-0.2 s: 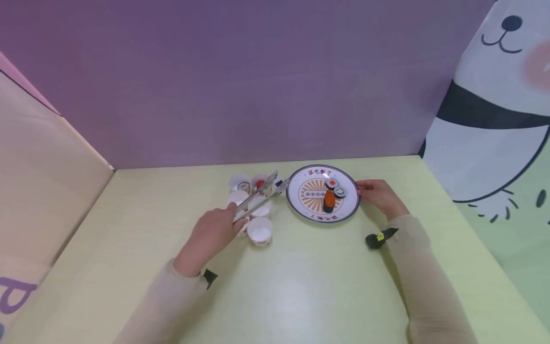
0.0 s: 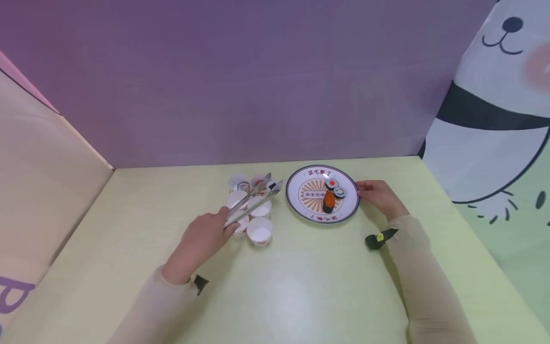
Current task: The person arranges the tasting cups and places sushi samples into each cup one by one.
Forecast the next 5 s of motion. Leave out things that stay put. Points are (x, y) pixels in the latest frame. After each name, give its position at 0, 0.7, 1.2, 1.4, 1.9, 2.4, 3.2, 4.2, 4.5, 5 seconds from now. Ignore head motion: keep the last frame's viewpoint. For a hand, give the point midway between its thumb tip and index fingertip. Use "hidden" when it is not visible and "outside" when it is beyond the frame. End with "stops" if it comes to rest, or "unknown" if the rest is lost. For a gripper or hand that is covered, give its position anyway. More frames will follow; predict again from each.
metal tongs: (249, 203) (234, 209) (235, 214) (234, 217) (234, 216) (234, 216) (259, 211) (304, 212) (308, 211) (311, 209)
white sushi with black seaweed band: (272, 186) (258, 193) (260, 198) (260, 201) (260, 202) (261, 208) stops
left hand: (233, 224) (217, 233) (217, 239) (217, 240) (218, 240) (218, 240) (240, 234) (288, 227) (293, 225) (295, 224)

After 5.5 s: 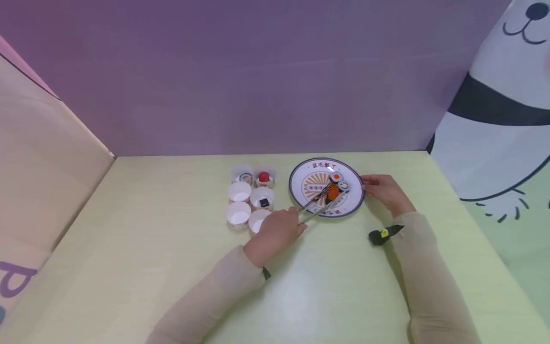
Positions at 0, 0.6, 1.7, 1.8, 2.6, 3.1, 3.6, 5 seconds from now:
metal tongs: (317, 204) (314, 203) (290, 198) (285, 199) (250, 198) (234, 200) (219, 203) (219, 206)
orange roe sushi: (333, 193) (330, 192) (309, 184) (304, 184) (268, 178) (252, 179) (238, 183) (234, 189)
left hand: (300, 221) (300, 222) (277, 217) (272, 218) (235, 221) (218, 224) (204, 229) (204, 229)

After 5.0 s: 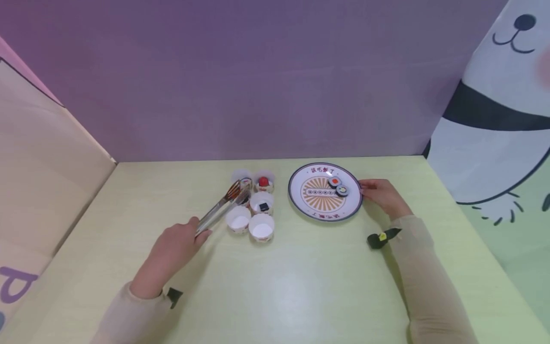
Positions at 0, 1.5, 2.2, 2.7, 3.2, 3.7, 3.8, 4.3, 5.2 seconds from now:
metal tongs: (220, 209) (235, 206) (275, 202) (302, 205) (319, 206) (322, 207) (323, 207) (326, 204) (331, 200)
left hand: (205, 232) (219, 229) (258, 224) (283, 227) (299, 219) (306, 225) (306, 229) (311, 225) (317, 215)

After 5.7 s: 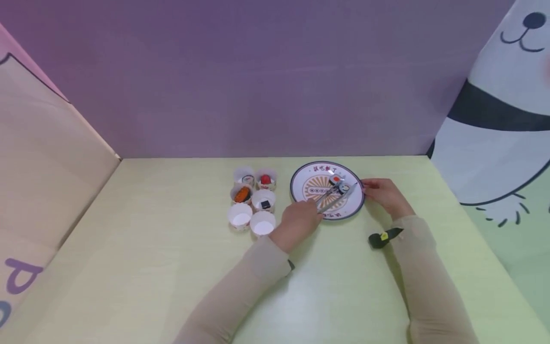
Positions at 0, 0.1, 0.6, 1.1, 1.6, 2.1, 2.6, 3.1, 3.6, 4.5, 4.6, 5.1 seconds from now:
metal tongs: (333, 199) (331, 199) (325, 201) (299, 206) (280, 211) (262, 211) (245, 216) (230, 228) (230, 233) (232, 232) (230, 230) (236, 216)
sushi roll with green center: (344, 188) (343, 188) (339, 190) (320, 194) (304, 197) (288, 196) (275, 202) (265, 214) (266, 219) (267, 228) stops
left hand: (317, 213) (316, 212) (308, 216) (283, 224) (266, 229) (243, 233) (221, 238) (206, 248) (206, 252) (208, 252) (207, 251) (214, 238)

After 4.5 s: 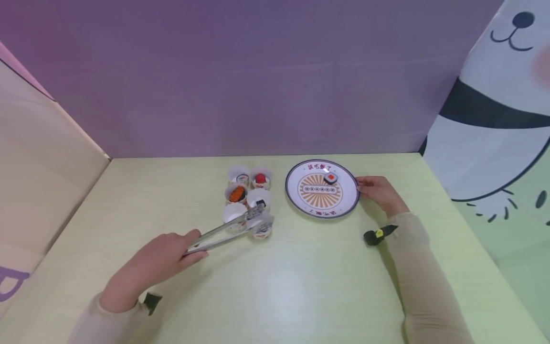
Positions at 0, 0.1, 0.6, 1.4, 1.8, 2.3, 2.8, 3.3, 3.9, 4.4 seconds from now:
metal tongs: (227, 232) (225, 230) (231, 216) (270, 203) (292, 196) (308, 192) (315, 188) (316, 186) stops
left hand: (203, 253) (202, 252) (209, 239) (249, 224) (268, 218) (286, 211) (297, 207) (299, 204) (301, 199) (304, 196)

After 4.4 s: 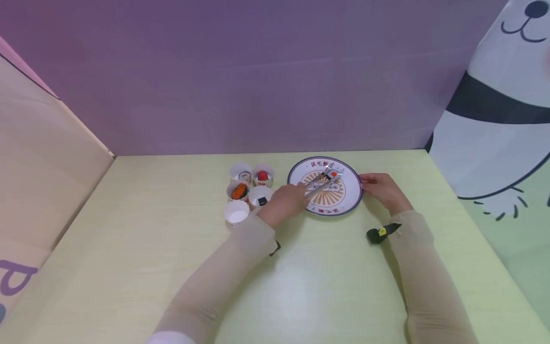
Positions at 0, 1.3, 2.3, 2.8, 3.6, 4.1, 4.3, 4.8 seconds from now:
metal tongs: (321, 182) (293, 189) (257, 201) (234, 208) (210, 225) (206, 235) stops
sushi roll with red center: (333, 175) (315, 177) (283, 184) (264, 186) (242, 200) (240, 208) (239, 211) (240, 217)
left hand: (307, 194) (278, 208) (240, 223) (217, 228) (195, 247) (192, 255) stops

